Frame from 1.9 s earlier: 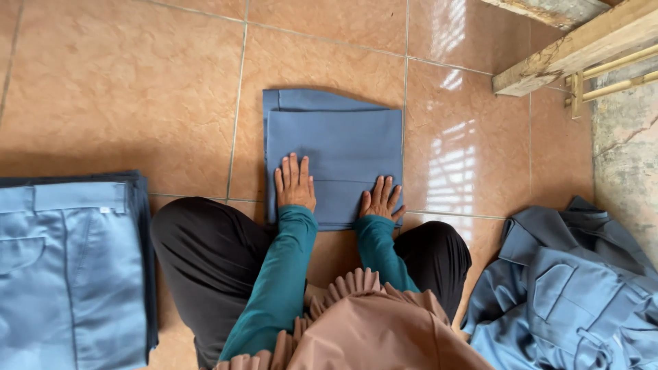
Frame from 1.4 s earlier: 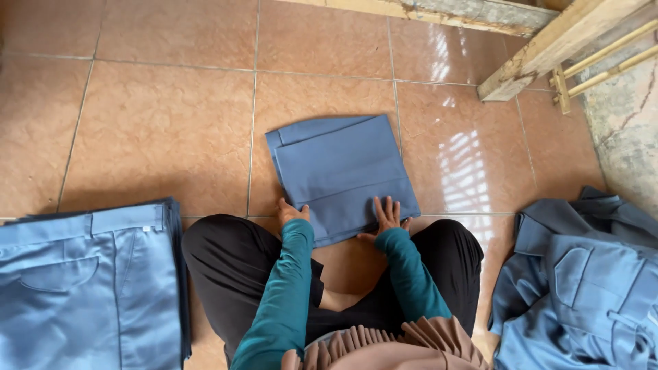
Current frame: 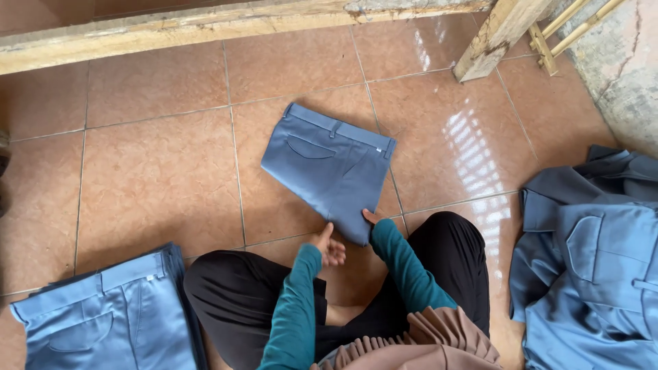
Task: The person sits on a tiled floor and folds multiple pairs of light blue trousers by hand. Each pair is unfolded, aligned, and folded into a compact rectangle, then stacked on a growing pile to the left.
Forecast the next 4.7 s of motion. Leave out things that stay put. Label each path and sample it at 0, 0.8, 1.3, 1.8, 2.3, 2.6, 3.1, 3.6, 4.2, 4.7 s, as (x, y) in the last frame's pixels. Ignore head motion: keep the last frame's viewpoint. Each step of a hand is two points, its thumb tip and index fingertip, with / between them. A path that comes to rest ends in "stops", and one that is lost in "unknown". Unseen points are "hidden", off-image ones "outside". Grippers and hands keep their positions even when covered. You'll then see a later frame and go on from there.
light blue trousers: (331, 173) (331, 189) (335, 195) (338, 195) (337, 194) (336, 193) (337, 196) (338, 196) (342, 198) (347, 199)
left hand: (332, 224)/(346, 250) (307, 241)/(278, 247) (363, 223)/(358, 203) (300, 203)/(285, 188) (342, 210)/(337, 191) (300, 193)/(283, 178) (344, 182)/(340, 164) (303, 186)/(295, 169) (308, 190)/(275, 197) (309, 192)/(298, 198)
right hand: (361, 206)/(368, 209) (379, 215)/(392, 213) (359, 218)/(362, 196) (357, 216)/(363, 197) (358, 216)/(364, 197) (357, 215)/(362, 196) (349, 181)/(352, 164) (348, 179)/(351, 163) (382, 185)/(391, 166) (381, 186)/(395, 186)

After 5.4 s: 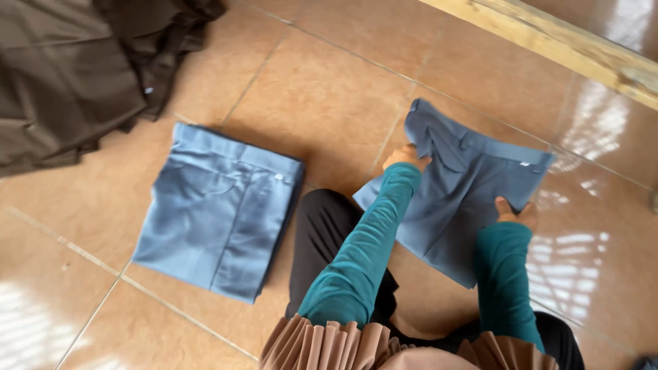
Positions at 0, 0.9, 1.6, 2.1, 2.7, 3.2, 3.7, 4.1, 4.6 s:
light blue trousers: (454, 193) (221, 213) (211, 215) (206, 209) (212, 211) stops
left hand: (430, 160)/(415, 152) (183, 202)/(165, 204) (183, 204)/(134, 181) (251, 192)/(231, 179) (255, 194)/(237, 178) (301, 185)/(287, 166) (380, 200)/(376, 177) (463, 242)/(466, 222) outside/(627, 368)
right hand: (497, 197)/(510, 202) (261, 218)/(283, 208) (272, 207)/(293, 181) (257, 190)/(258, 165) (260, 193)/(259, 166) (309, 185)/(314, 159) (381, 203)/(398, 182) (461, 245)/(486, 235) outside

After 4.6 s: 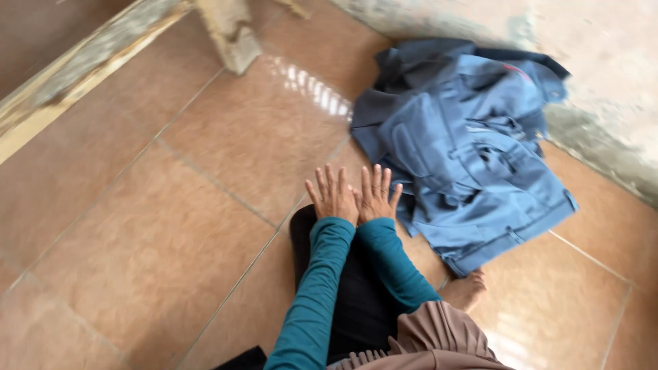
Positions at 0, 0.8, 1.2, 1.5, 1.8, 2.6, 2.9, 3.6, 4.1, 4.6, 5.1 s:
light blue trousers: (452, 139) (458, 136) (350, 146) (330, 141) (335, 137) (321, 135) (320, 134) (313, 141) (300, 160) (229, 226) (207, 245)
left hand: (350, 186)/(342, 168) (466, 199)/(476, 180) (294, 183)/(302, 171) (285, 195)/(292, 182) (303, 183)/(281, 179) (234, 226)/(231, 223) (249, 220)/(240, 220) (217, 203)/(225, 226) (197, 236)/(198, 246) (106, 365)/outside (192, 298)/(186, 285)
right hand: (356, 192)/(364, 170) (495, 199)/(494, 195) (471, 182)/(470, 175) (405, 172)/(399, 165) (361, 208)/(343, 176) (273, 172)/(267, 153) (257, 196)/(237, 175) (253, 242)/(236, 219) (291, 206)/(275, 203) (216, 264)/(219, 264) (211, 277)/(209, 268)

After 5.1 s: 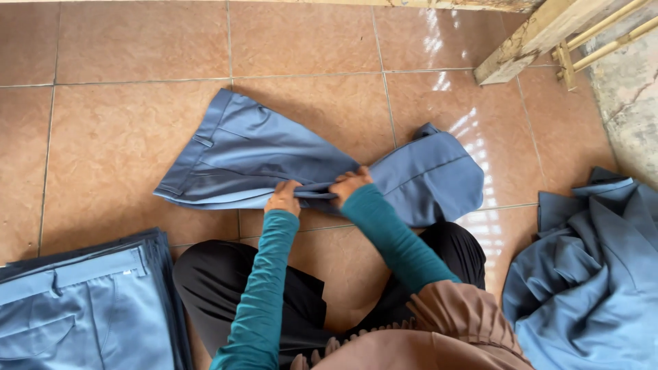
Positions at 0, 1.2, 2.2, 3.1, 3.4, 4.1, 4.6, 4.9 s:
light blue trousers: (334, 175) (250, 193) (257, 181) (258, 183) (259, 184) (280, 181) (344, 184) (304, 176)
left hand: (295, 200)/(301, 187) (242, 206)/(240, 191) (305, 226)/(304, 208) (303, 228)/(300, 224) (302, 227)/(299, 224) (333, 196)/(322, 182) (402, 222)/(397, 199) (393, 254)/(387, 233)
right hand: (330, 201)/(331, 193) (373, 223)/(361, 212) (419, 179)/(445, 165) (434, 192)/(439, 177) (430, 195)/(441, 186) (446, 178)/(447, 166) (509, 189)/(495, 174) (371, 161)/(390, 133)

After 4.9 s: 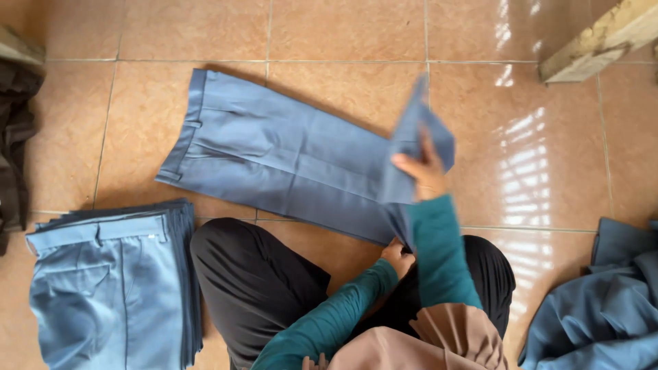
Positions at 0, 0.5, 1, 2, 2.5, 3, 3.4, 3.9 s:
light blue trousers: (324, 164) (308, 162) (302, 163) (292, 155) (283, 159) (291, 161) (301, 158) (356, 189)
left hand: (411, 257)/(408, 234) (358, 204)/(348, 208) (303, 199)/(279, 192) (347, 186)/(340, 166) (345, 179)/(336, 159) (346, 180)/(337, 160) (334, 183)/(320, 163) (389, 212)/(388, 196)
right hand: (387, 157)/(415, 129) (417, 202)/(432, 191) (420, 211)/(434, 193) (338, 162)/(351, 142) (407, 162)/(428, 149) (410, 198)/(428, 188) (424, 207)/(448, 197) (445, 227)/(475, 193)

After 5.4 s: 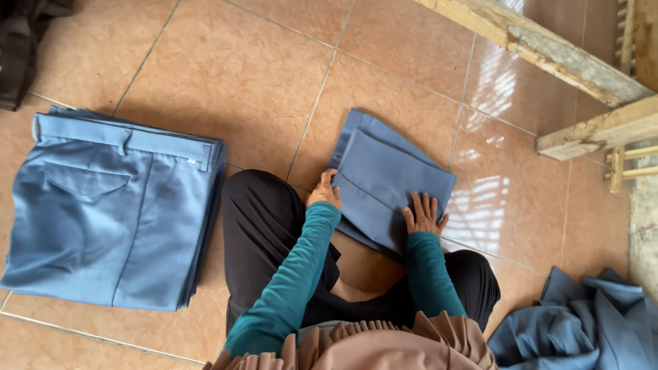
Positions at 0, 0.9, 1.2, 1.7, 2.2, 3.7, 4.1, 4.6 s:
light blue trousers: (389, 185) (381, 187) (382, 185) (389, 182) (388, 181) (389, 184) (389, 182) (381, 166)
left hand: (336, 191)/(335, 173) (357, 189)/(354, 169) (356, 188)/(355, 167) (359, 187)/(361, 165) (361, 184)/(362, 163) (362, 186)/(364, 166) (362, 186)/(363, 166) (360, 174)/(356, 154)
right hand: (404, 208)/(415, 193) (398, 195)/(417, 182) (365, 183)/(374, 165) (367, 176)/(381, 155) (408, 169)/(416, 155) (415, 198)/(430, 191) (389, 219)/(406, 208) (410, 203)/(425, 192)

